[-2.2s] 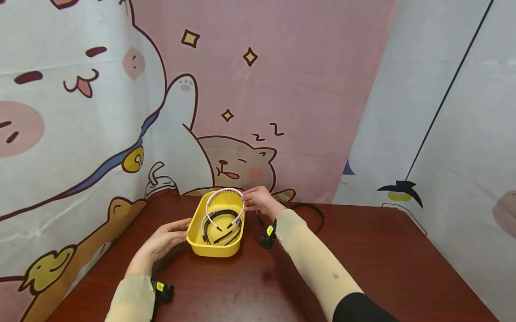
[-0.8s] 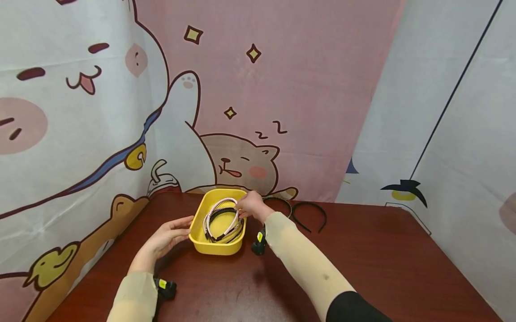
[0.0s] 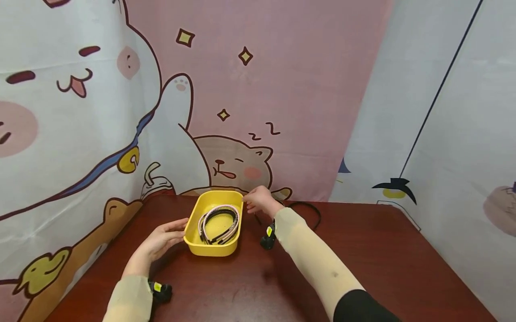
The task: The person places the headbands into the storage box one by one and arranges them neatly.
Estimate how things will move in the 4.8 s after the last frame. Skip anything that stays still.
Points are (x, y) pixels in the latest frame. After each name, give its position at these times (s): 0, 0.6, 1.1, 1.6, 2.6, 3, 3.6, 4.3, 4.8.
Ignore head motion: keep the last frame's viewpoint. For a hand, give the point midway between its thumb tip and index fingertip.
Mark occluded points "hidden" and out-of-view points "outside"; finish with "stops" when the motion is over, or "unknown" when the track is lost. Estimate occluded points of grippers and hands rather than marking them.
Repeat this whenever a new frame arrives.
right hand: (249, 201) (269, 194) (290, 194) (307, 196) (326, 205) (324, 208) stops

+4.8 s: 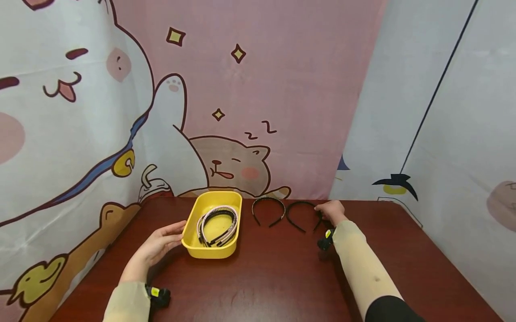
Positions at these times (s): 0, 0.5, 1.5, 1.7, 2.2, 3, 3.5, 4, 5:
thin black headband: (304, 216) (306, 218) (301, 221) (302, 221) (304, 216) (301, 213) (298, 214) (295, 212) (287, 210)
right hand: (324, 209) (323, 211) (320, 214) (320, 214) (324, 208) (320, 205) (317, 204) (314, 203) (306, 201)

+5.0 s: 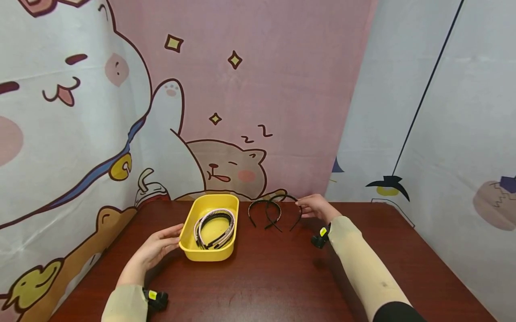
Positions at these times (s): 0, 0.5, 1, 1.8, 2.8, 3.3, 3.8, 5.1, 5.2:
thin black headband: (284, 212) (280, 212) (274, 215) (270, 214) (261, 210) (255, 209) (248, 208) (229, 211) (227, 212)
right hand: (302, 203) (299, 203) (293, 207) (290, 206) (280, 202) (274, 201) (269, 200) (250, 202) (249, 202)

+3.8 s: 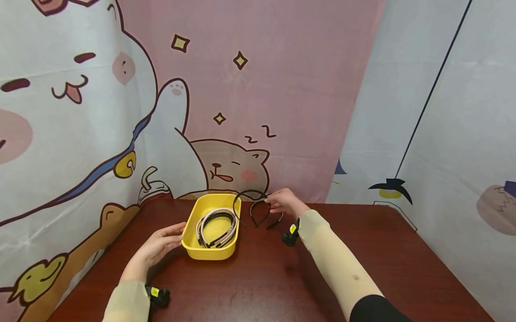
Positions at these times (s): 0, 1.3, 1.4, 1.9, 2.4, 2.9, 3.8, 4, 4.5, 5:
thin black headband: (251, 208) (232, 210) (229, 211) (223, 212) (217, 215) (215, 215) (218, 220) (218, 224) stops
right hand: (271, 200) (253, 202) (251, 202) (244, 204) (238, 207) (236, 209) (237, 209) (241, 208) (252, 204) (274, 196)

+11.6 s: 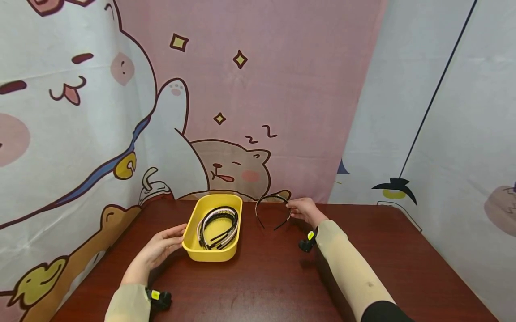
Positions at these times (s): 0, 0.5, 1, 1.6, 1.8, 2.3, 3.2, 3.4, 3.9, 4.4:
black headband with gold trim: (272, 211) (273, 207) (273, 206) (269, 206) (269, 206) (268, 205) (268, 203) (266, 202) (262, 202) (258, 202)
right hand: (294, 204) (295, 199) (295, 198) (290, 198) (290, 200) (290, 198) (289, 195) (287, 194) (283, 194) (278, 195)

